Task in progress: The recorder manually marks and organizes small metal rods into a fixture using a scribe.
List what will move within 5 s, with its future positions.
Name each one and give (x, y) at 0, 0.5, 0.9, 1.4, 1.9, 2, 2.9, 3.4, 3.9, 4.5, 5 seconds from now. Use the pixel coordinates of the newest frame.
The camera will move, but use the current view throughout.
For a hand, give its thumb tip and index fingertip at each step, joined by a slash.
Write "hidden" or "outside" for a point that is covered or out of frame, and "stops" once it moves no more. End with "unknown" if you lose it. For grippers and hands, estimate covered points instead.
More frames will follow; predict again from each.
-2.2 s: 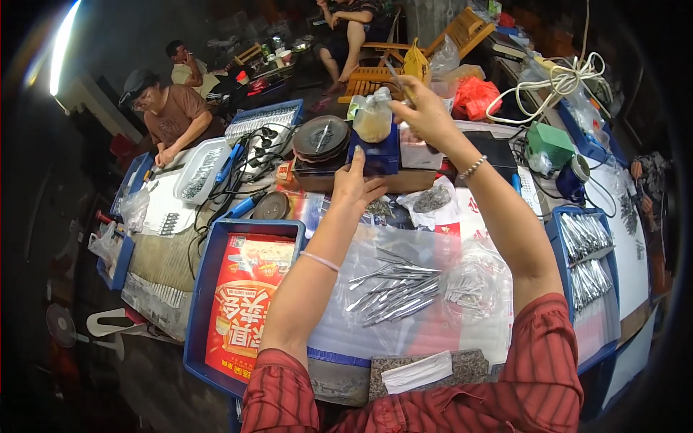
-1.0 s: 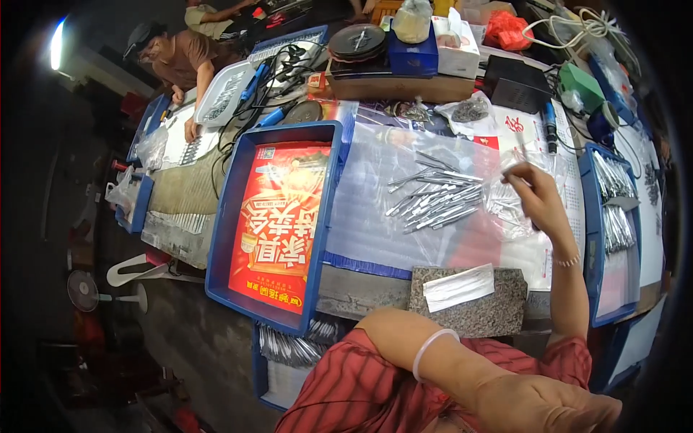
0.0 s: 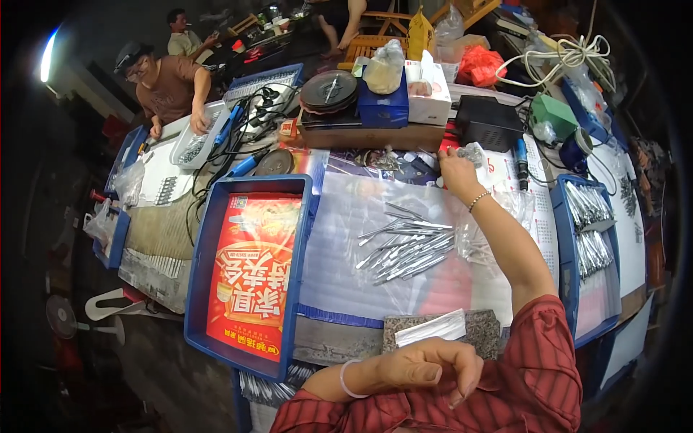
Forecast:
dark metal scribe tool: (444, 149) (387, 154) (414, 150) (378, 161) (377, 171) (377, 173) (375, 191) (413, 154) (419, 146) (402, 153) (438, 301)
translucent foam sheet: (390, 247) (390, 247) (390, 247) (391, 248) (392, 258) (392, 261) (399, 247) stops
left hand: (430, 372)/(460, 393) (387, 354)/(415, 356) (398, 329)/(404, 320) (374, 295)/(361, 272) (377, 307)/(365, 285) (377, 307)/(366, 285) (376, 304)/(366, 284) (374, 302)/(364, 284) (375, 301)/(366, 282) (376, 301)/(367, 283) (365, 303)/(358, 286)
right hand: (447, 165)/(446, 158) (394, 166)/(389, 161) (426, 162)/(426, 160) (383, 185)/(384, 160) (397, 238)/(392, 230) (397, 243)/(393, 236) (394, 197)/(390, 186) (422, 167)/(424, 156) (430, 162)/(433, 160) (410, 168)/(410, 160) (436, 318)/(433, 314)

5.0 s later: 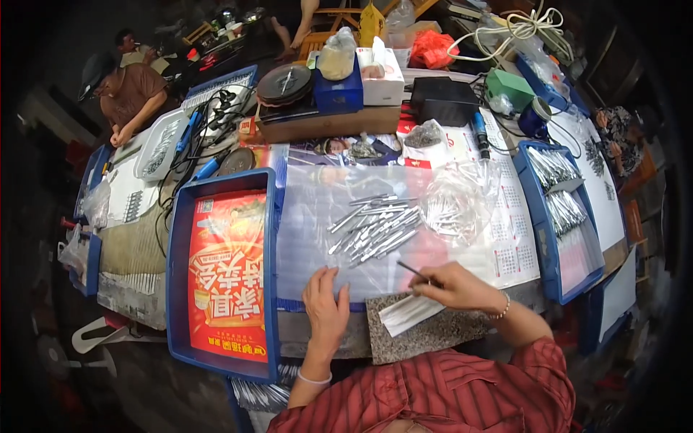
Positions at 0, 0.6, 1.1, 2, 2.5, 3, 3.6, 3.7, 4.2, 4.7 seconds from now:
dark metal scribe tool: (417, 274) (438, 323) (424, 330) (427, 329) (488, 253) (481, 198) (500, 205) (511, 202) (521, 204) (484, 271)
left hand: (344, 287)/(335, 271) (345, 217)/(341, 213) (374, 202)/(369, 188) (387, 215)/(383, 208) (388, 222)/(383, 221) (386, 182)/(378, 170) (383, 169)/(376, 166) (393, 175)/(388, 171) (376, 211)/(373, 194) (366, 205)/(362, 202)
right hand: (418, 290)/(415, 287) (436, 338)/(430, 331) (426, 344)/(422, 335) (429, 344)/(425, 335) (484, 261)/(484, 244) (471, 212)/(469, 204) (489, 227)/(487, 222) (491, 220)/(489, 213) (501, 214)/(512, 192) (476, 284)/(477, 273)

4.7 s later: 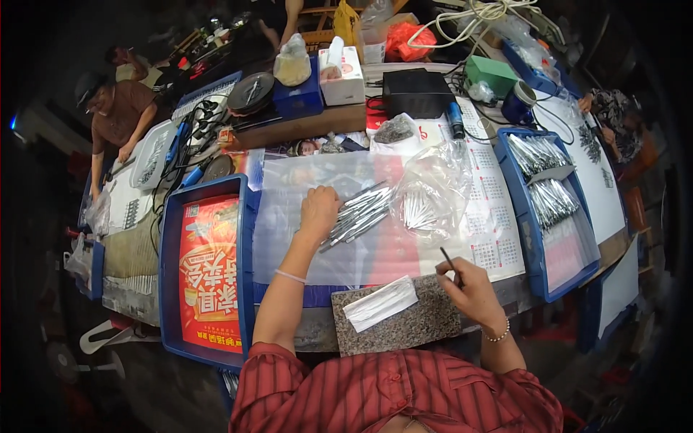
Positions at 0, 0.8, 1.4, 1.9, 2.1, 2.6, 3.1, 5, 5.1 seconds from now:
dark metal scribe tool: (452, 267) (429, 284) (420, 245) (405, 218) (410, 213) (444, 247) (433, 267) (430, 310) (429, 311)
single silver metal rod: hidden (401, 299) (367, 312) (369, 324) (376, 326) (380, 316) (376, 321) (369, 326) (370, 324)
left hand: (338, 203)/(334, 200) (386, 310)/(385, 305) (374, 316)/(378, 309) (360, 311)/(369, 303) (367, 309)/(376, 303) (380, 311)/(386, 308) (361, 306)/(370, 301) (353, 334)/(352, 329) (349, 334)/(348, 328)
right hand: (444, 281)/(445, 270) (400, 305)/(395, 297) (413, 261)/(413, 256) (423, 227)/(423, 225) (424, 223)/(426, 220) (417, 267)/(415, 246) (399, 297)/(407, 291) (423, 313)/(418, 305) (422, 315)/(418, 307)

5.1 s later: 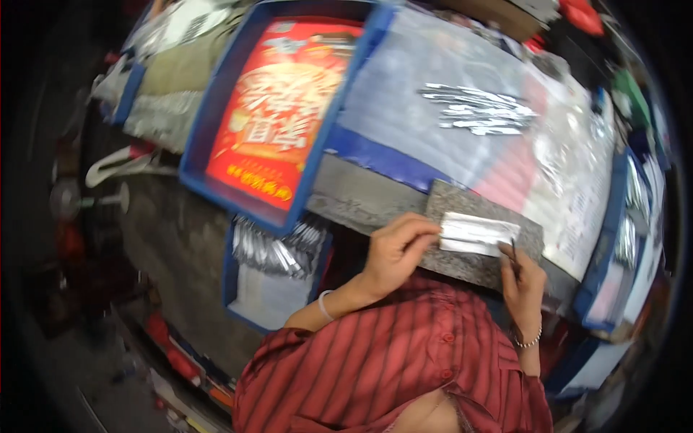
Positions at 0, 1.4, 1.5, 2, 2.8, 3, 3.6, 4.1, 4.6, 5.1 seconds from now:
dark metal scribe tool: (514, 260) (538, 272) (540, 275) (519, 254) (491, 262) (507, 264) (525, 271) (543, 277) (549, 263) (542, 239)
single silver metal rod: (463, 239) (477, 236) (476, 236) (469, 236) (467, 234) (457, 235) (447, 234) (464, 238) (463, 239) (339, 257)
left hand: (433, 238)/(437, 231) (450, 238)/(463, 233) (448, 238)/(461, 233) (449, 243)/(461, 235) (450, 244)/(466, 237) (436, 237)/(447, 228) (431, 238)/(441, 228) (431, 237)/(441, 229) (432, 236)/(440, 230) (316, 270)/(313, 269)
right hand: (506, 259)/(506, 247) (542, 268)/(519, 250) (550, 294)/(536, 265) (509, 241)/(499, 238) (471, 255)/(479, 242) (480, 248)/(482, 236) (463, 265)/(466, 246) (549, 275)/(529, 251) (557, 251)/(529, 244) (524, 239)/(508, 244)

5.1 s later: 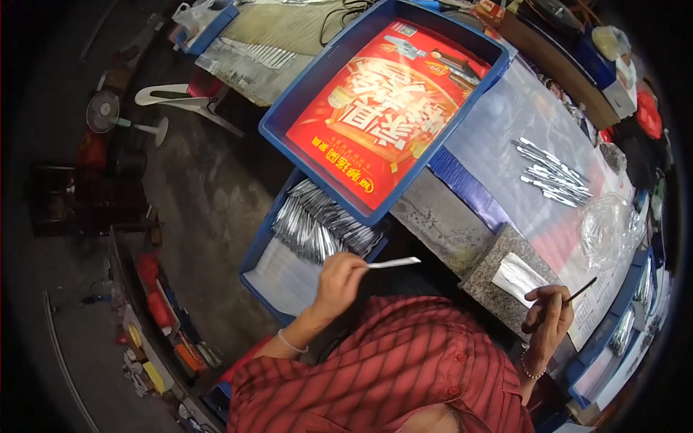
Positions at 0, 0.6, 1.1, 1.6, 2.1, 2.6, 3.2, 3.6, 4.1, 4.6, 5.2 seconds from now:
dark metal scribe tool: (572, 297) (554, 283) (583, 105) (578, 94) (590, 97) (580, 118) (606, 128) (609, 138) (587, 145) stops
translucent foam sheet: (531, 168) (531, 168) (531, 168) (531, 168) (531, 168) (532, 172) (533, 182) (540, 160) stops
small bag of tiny metal bits: hidden hidden hidden hidden (580, 110) (569, 139) (586, 140) (589, 148) (571, 160) stops
dark round dish with a metal strip: (558, 15) (558, 15) (558, 15) (558, 15) (558, 15) (558, 15) (558, 15) (558, 15) (558, 15) (557, 10) (546, 46)
left hand: (363, 269)/(362, 267) (293, 244)/(293, 241) (364, 271)/(368, 264) (386, 272)/(394, 264) (419, 275)/(431, 269) (537, 133)/(558, 117) (533, 149)/(537, 147) (558, 79)/(559, 52) (533, 4)/outside outside (503, 32)/(502, 20)
right hand: (558, 293)/(544, 294) (531, 290)/(525, 288) (582, 123)/(584, 112) (578, 110)/(581, 108) (587, 114)/(590, 109) (573, 140)/(575, 138) (592, 140)/(593, 138) (595, 149)/(596, 147) (573, 156)/(575, 156) stops

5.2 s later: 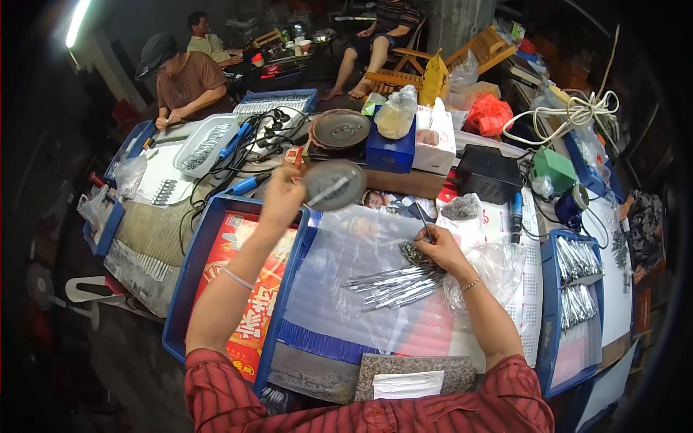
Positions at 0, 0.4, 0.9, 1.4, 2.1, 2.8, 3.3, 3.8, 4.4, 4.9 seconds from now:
dark round dish with a metal strip: (332, 185) (372, 222) stops
dark round dish with tiny parts: (340, 129) (340, 129) (340, 129) (341, 128) (342, 121) (342, 123) (331, 111) (332, 122) (336, 127) (349, 131)
left hand: (301, 189)/(299, 175) (347, 216)/(345, 205) (330, 152)/(338, 173) (333, 141)/(340, 153) (335, 133)/(335, 143) (331, 111)/(323, 111) (316, 97)/(310, 101) (315, 111)/(309, 115) (318, 116)/(309, 115) (329, 130)/(331, 122)

